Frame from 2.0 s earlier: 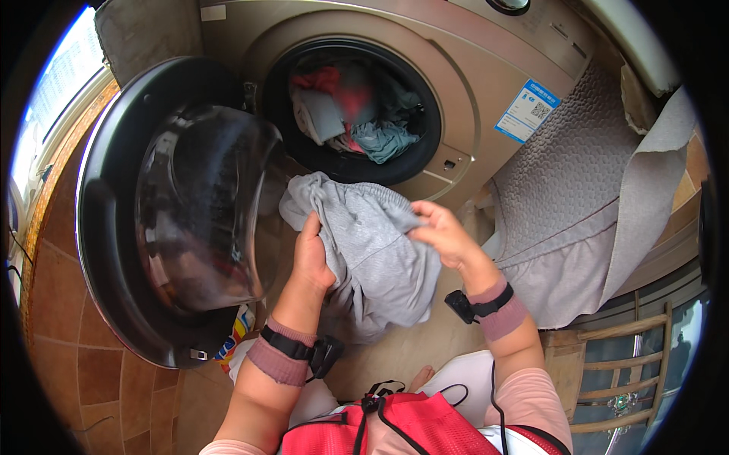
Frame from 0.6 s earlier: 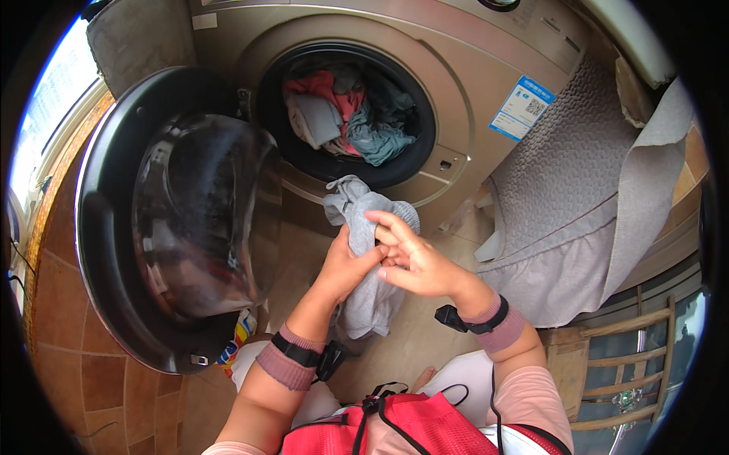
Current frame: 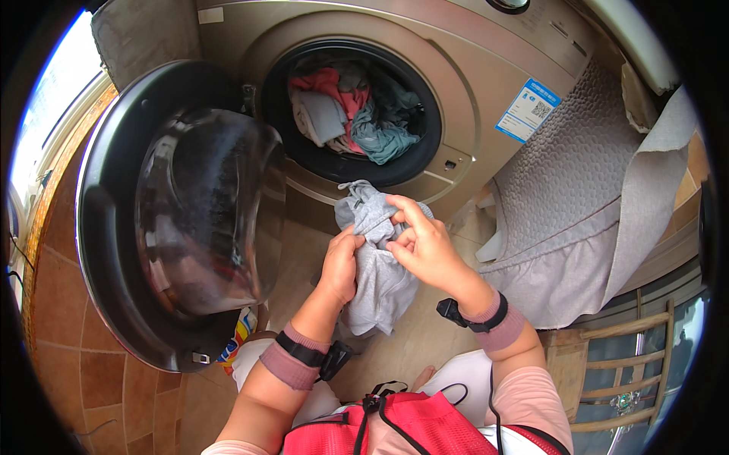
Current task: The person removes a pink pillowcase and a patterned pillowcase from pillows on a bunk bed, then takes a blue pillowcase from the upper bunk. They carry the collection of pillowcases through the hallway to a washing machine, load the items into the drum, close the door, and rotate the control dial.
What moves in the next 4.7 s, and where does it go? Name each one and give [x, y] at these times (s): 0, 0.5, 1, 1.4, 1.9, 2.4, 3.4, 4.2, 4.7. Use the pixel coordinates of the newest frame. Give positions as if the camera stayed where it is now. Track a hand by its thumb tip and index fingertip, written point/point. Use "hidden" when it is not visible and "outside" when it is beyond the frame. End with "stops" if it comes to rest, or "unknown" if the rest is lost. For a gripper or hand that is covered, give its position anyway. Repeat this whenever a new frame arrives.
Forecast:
light grey garment: [378, 256] [351, 228] [369, 185] [345, 208] [378, 146] [402, 101] [402, 101] hidden hidden
round washing machine door: [177, 216] [177, 216] [177, 216] [177, 216] [177, 216] [177, 216] [168, 209] [236, 208] [253, 205]
pale patterned pillowcase: [318, 117] [318, 117] [318, 117] [318, 117] [318, 117] [318, 117] [318, 117] [318, 117] [336, 125]
left hand: [360, 239]/[379, 221] [306, 211]/[334, 191] [328, 218]/[335, 222] [324, 216]/[334, 208] [316, 215]/[321, 207] [328, 220]/[325, 209] [354, 231]/[346, 216] [276, 362]/[226, 326] [256, 311]/[188, 229]
right hand: [396, 246]/[391, 199] [375, 292]/[376, 245] [398, 209]/[389, 188] [368, 246]/[355, 225] [372, 101]/[375, 91] [316, 174]/[299, 152] [147, 327]/[93, 307] [259, 319]/[169, 257] [314, 157]/[304, 136]

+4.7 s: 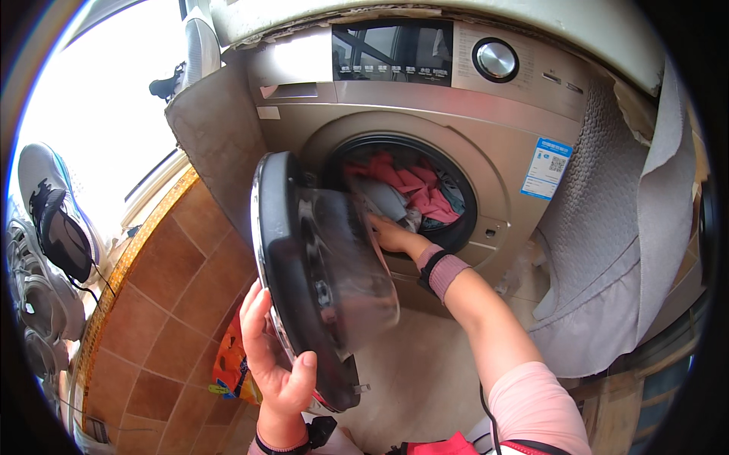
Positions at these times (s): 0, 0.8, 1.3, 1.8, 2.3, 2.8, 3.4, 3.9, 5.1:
round washing machine door: [313, 279] [360, 259] [403, 215] [406, 205] [406, 202] [397, 201] stops
left hand: [310, 353]/[263, 293] [425, 341]/[344, 269] [477, 262]/[489, 230] [481, 239]/[485, 205] [482, 238]/[509, 181] [432, 255]/[412, 203] unknown
right hand: [370, 235]/[360, 216] [419, 262]/[414, 248] [489, 253]/[488, 247] [487, 254]/[537, 206] [485, 249]/[535, 207] [518, 177]/[564, 139] [540, 114]/[568, 89] [542, 117]/[568, 90] [491, 80]/[499, 52]

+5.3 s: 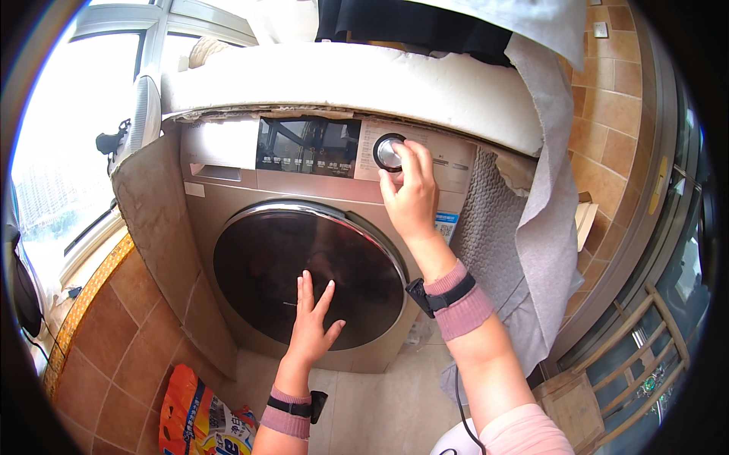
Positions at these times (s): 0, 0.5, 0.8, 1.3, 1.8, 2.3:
right hand: [388, 173]/[397, 153] [389, 168]/[399, 165] [389, 172]/[398, 166] [422, 190]/[430, 179] [410, 191]/[424, 185] [407, 187]/[427, 177]

